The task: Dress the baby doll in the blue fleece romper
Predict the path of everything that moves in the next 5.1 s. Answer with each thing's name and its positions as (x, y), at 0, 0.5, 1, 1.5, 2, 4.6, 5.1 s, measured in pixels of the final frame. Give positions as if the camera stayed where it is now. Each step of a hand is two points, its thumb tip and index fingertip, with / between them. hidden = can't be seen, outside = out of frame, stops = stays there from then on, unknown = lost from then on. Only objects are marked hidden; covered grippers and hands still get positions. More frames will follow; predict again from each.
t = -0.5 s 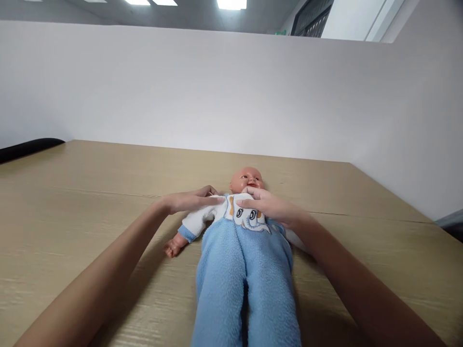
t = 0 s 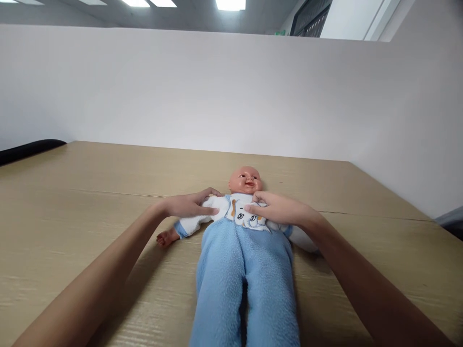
blue fleece romper: (245, 266) (246, 268) (247, 276) (242, 267) (243, 270) stops
left hand: (220, 212)/(223, 198) (198, 229)/(200, 207) (260, 212)/(261, 199) (284, 217)/(282, 214) (290, 227)/(291, 220) (268, 200)/(271, 196) (271, 203)/(266, 201)
right hand: (244, 209)/(256, 212) (242, 209)/(252, 212) (296, 239)/(292, 218) (317, 238)/(316, 219) (287, 215)/(291, 197) unknown

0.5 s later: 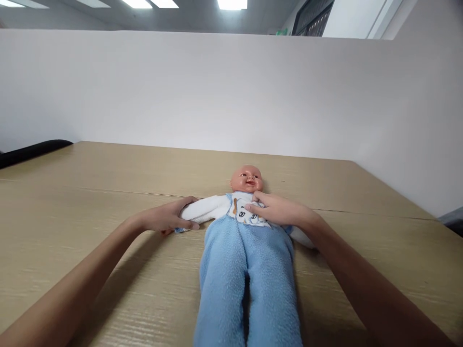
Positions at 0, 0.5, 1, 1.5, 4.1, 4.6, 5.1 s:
left hand: (201, 226)/(202, 205) (261, 210)/(262, 196) (285, 215)/(284, 212) (291, 224)/(292, 217) (269, 199)/(272, 195) (272, 201)/(267, 200) (269, 201)/(266, 200)
right hand: (244, 207)/(254, 210) (297, 237)/(293, 217) (317, 236)/(317, 217) (288, 213)/(292, 195) unknown

